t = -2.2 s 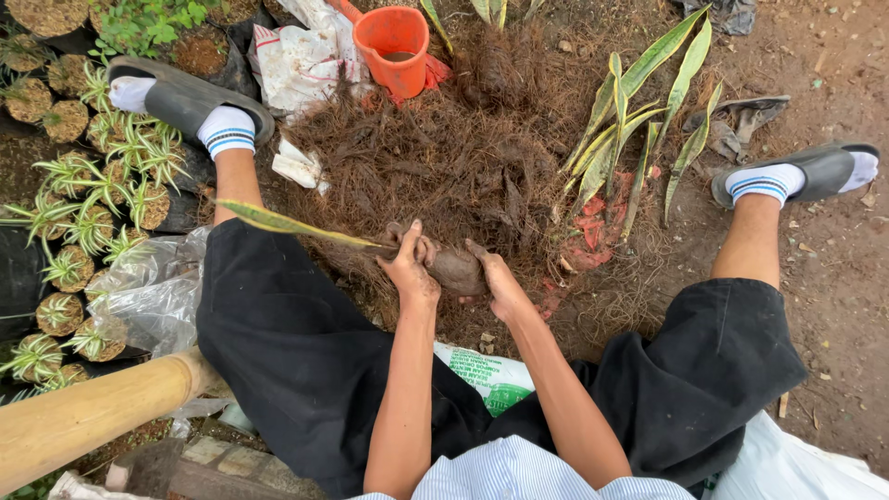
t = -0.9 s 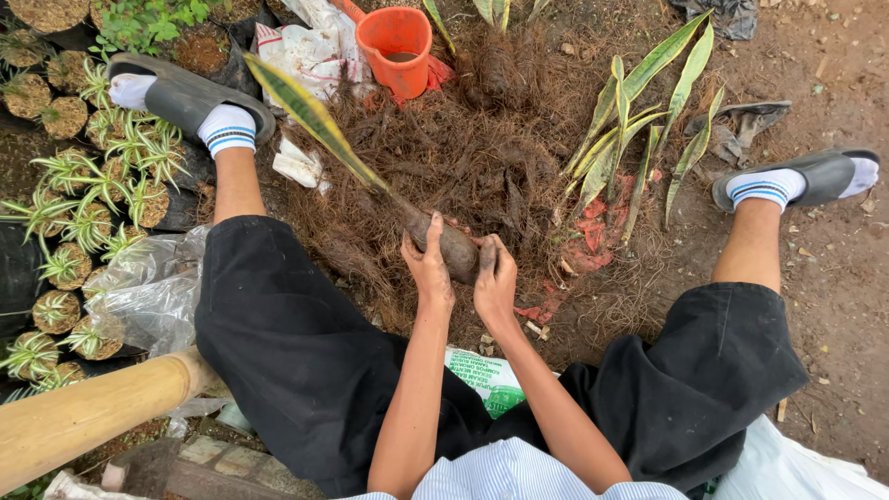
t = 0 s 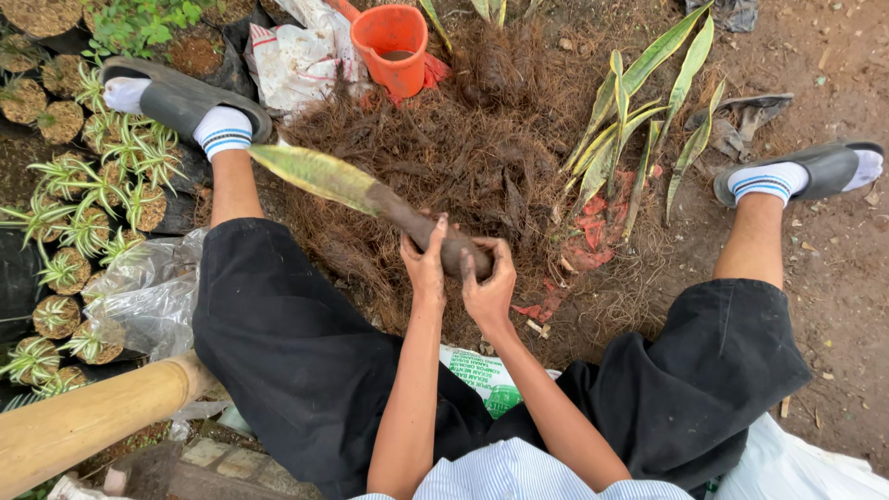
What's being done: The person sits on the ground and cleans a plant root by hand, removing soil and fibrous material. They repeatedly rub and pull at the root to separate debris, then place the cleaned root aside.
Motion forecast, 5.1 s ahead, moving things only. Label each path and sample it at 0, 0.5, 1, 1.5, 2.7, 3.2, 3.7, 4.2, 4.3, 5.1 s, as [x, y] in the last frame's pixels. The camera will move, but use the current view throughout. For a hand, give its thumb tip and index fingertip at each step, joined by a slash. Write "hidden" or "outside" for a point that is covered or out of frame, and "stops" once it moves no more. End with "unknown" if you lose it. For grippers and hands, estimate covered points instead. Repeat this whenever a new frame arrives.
snake plant cutting with muddy root ball: [396, 211] [413, 195] [409, 205] [412, 210] [436, 184] [440, 192] [446, 184] [491, 177] [498, 173] [502, 179]
tuft of brown fibers: hidden hidden hidden hidden [343, 185] [340, 184] [337, 184] [421, 226] [450, 223] [484, 210]
left hand: [443, 224]/[427, 214] [460, 225]/[448, 209] [445, 211]/[432, 213] [449, 211]/[433, 217] [361, 192]/[330, 190] [356, 199]/[336, 189] [342, 192]/[334, 191] [414, 196]/[409, 188] [440, 200]/[439, 193] [492, 202]/[488, 191]
right hand: [468, 250]/[475, 245] [477, 241]/[474, 248] [454, 264]/[470, 247] [469, 247]/[479, 251] [475, 228]/[458, 239] [480, 233]/[465, 241] [486, 228]/[469, 240] [527, 227]/[523, 234] [533, 227]/[529, 233] [534, 237]/[536, 238]

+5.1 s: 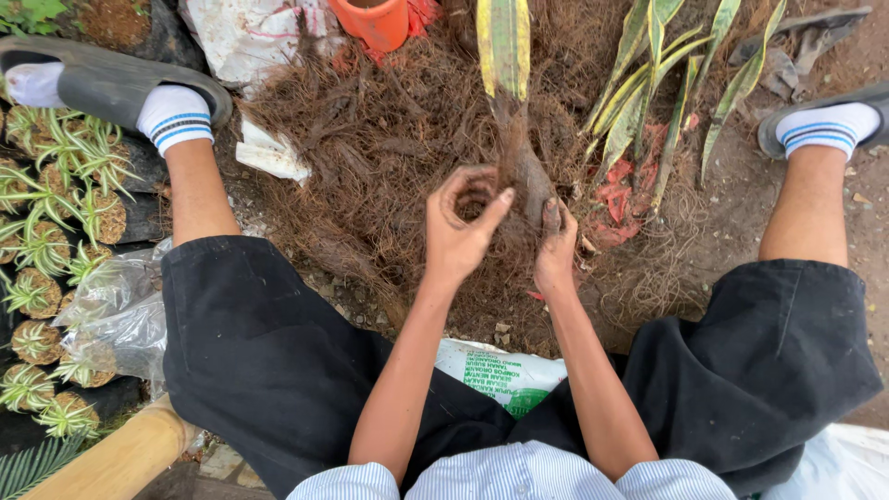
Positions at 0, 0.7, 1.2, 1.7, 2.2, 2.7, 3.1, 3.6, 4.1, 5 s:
snake plant cutting with muddy root ball: [515, 139] [529, 135] [524, 139] [513, 135] [420, 152] [377, 171] [383, 176] [383, 177] [381, 177] [367, 172]
tuft of brown fibers: [500, 201] [519, 184] hidden hidden hidden hidden hidden hidden hidden hidden
left hand: [510, 193]/[504, 176] [522, 203]/[508, 178] [504, 186]/[503, 197] [509, 190]/[493, 178] [451, 189]/[442, 176] [410, 200]/[393, 202] [412, 207]/[396, 207] [409, 206]/[396, 208] [406, 207]/[395, 209] [391, 194]/[397, 179]
right hand: [555, 210]/[555, 204] [557, 209]/[553, 196] [550, 213]/[562, 197] [522, 212]/[544, 189] [460, 252]/[467, 203] [441, 174]/[433, 166] [400, 153]/[388, 134] [407, 169]/[413, 152] [408, 160]/[406, 150] [438, 163]/[440, 154]

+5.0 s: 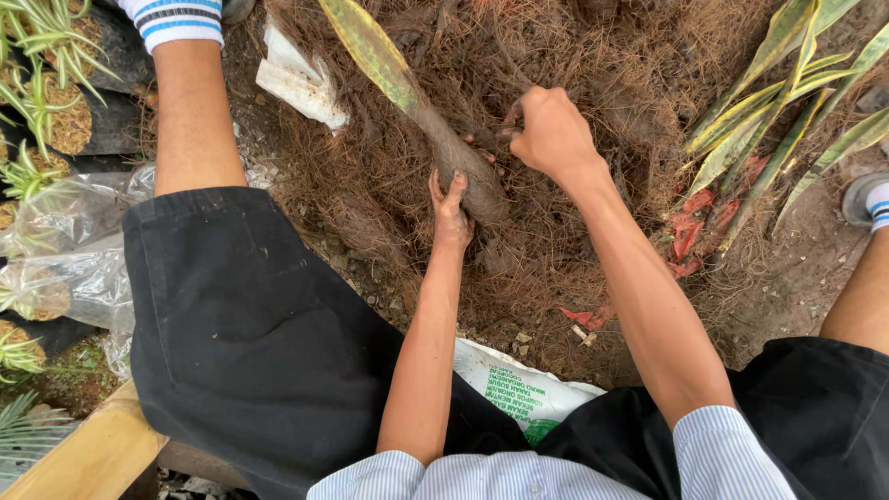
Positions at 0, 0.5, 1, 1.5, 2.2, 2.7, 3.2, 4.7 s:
snake plant cutting with muddy root ball: [433, 129] [429, 129] [435, 109] [477, 115] [423, 119] [406, 123] [409, 126] [454, 102]
tuft of brown fibers: [503, 128] [545, 106] [494, 173] [492, 198] [465, 200] [459, 207] [462, 208] hidden
matted strip of brown fibers: hidden hidden hidden hidden [491, 100] [488, 110] [507, 128] [522, 174]
left hand: [464, 169]/[464, 143] [458, 172]/[462, 143] [465, 164]/[432, 155] [463, 191]/[485, 144] [440, 170]/[442, 135] [425, 172]/[445, 139] [424, 170]/[447, 135] [470, 204]/[446, 174]
right hand: [524, 138]/[530, 127] [580, 105]/[566, 102] [535, 192]/[531, 190] [512, 205]/[525, 201] [520, 125]/[526, 92] [524, 150]/[524, 143] [541, 156]/[534, 136] [514, 223]/[525, 210]

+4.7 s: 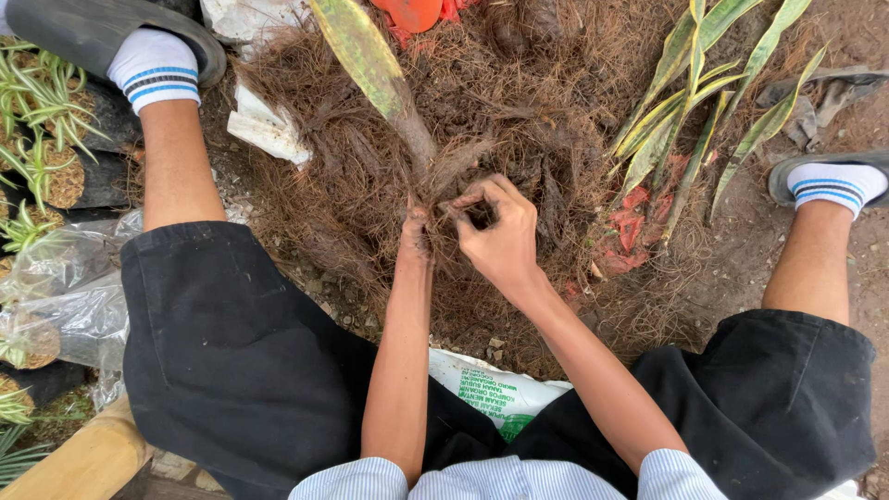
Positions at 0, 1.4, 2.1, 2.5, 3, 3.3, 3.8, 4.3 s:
snake plant cutting with muddy root ball: [411, 131] [403, 142] [456, 132] [459, 118] [379, 149] [398, 144] [433, 131] [390, 157]
matted strip of brown fibers: [456, 169] [465, 217] hidden hidden hidden hidden hidden hidden
left hand: [434, 216]/[413, 195] [433, 216]/[446, 163] [483, 204]/[468, 156] [477, 176]/[450, 167] [451, 176]/[403, 191] [468, 190]/[423, 182] [458, 157]/[448, 156] [445, 169]/[443, 161]
right hand: [455, 212]/[462, 199] [493, 232]/[499, 242] [471, 242]/[500, 172] [481, 214]/[509, 159] [474, 254]/[487, 169] [457, 253]/[482, 162] [478, 228]/[509, 161] [466, 247]/[486, 170]

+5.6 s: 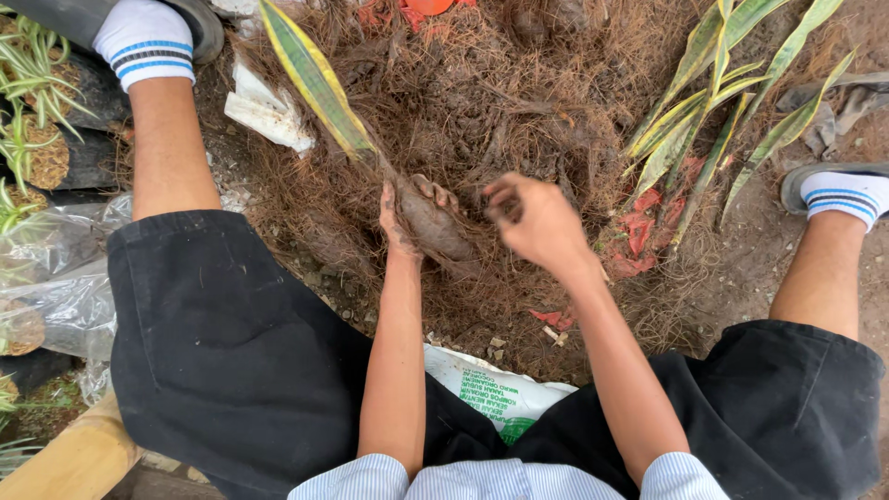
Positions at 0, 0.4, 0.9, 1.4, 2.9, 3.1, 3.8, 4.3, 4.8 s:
snake plant cutting with muddy root ball: [389, 172] [390, 171] [391, 168] [395, 169] [406, 157] [402, 157] [436, 144] [411, 147] [374, 154]
clump of brown fibers: hidden [509, 186] [505, 190] [518, 193] [459, 213] [481, 224] [447, 202] [433, 185] [434, 203]
left hand: [384, 183]/[425, 195] [391, 177]/[430, 191] [392, 178]/[432, 189] [393, 177]/[433, 189] [413, 175]/[443, 175] [412, 170]/[447, 180] [429, 177]/[438, 176] [449, 207]/[443, 176] [422, 181]/[443, 167]
right hand: [498, 219]/[491, 198] [543, 182]/[527, 166] [531, 223]/[522, 195] [558, 201]/[557, 174] [461, 217]/[463, 215] [474, 212]/[486, 189] [443, 196]/[450, 190] [435, 173]/[462, 150] [462, 234]/[474, 225]

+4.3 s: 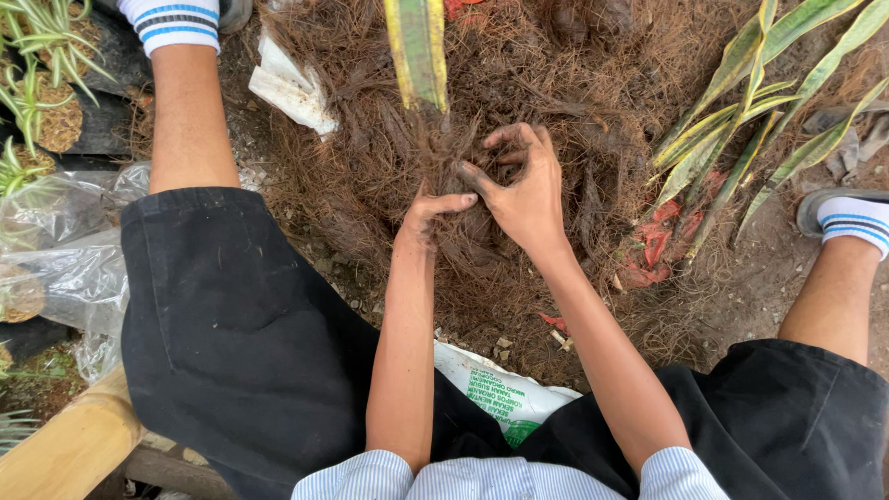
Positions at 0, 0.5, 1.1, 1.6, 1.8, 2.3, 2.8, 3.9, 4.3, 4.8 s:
snake plant cutting with muddy root ball: [431, 136] [396, 142] [411, 145] [420, 141] [427, 123] [408, 127] [417, 125] [389, 144] [386, 157] [384, 150]
clump of brown fibers: [453, 178] [454, 197] hidden hidden hidden hidden hidden hidden hidden hidden
left hand: [466, 201]/[459, 168] [441, 173]/[462, 159] [425, 178]/[459, 152] [474, 189]/[472, 164] [481, 181]/[480, 137] [465, 155]/[440, 125] [470, 184]/[465, 140] [419, 186]/[427, 165] [410, 190]/[423, 165] [419, 184]/[428, 162]
right hand: [460, 166]/[490, 144] [482, 231]/[495, 222] [470, 216]/[509, 205] [471, 230]/[498, 167] [471, 226]/[500, 172] [453, 230]/[489, 159] [446, 236]/[487, 158] [526, 216]/[507, 203] [477, 221]/[485, 192] [508, 184]/[502, 175]

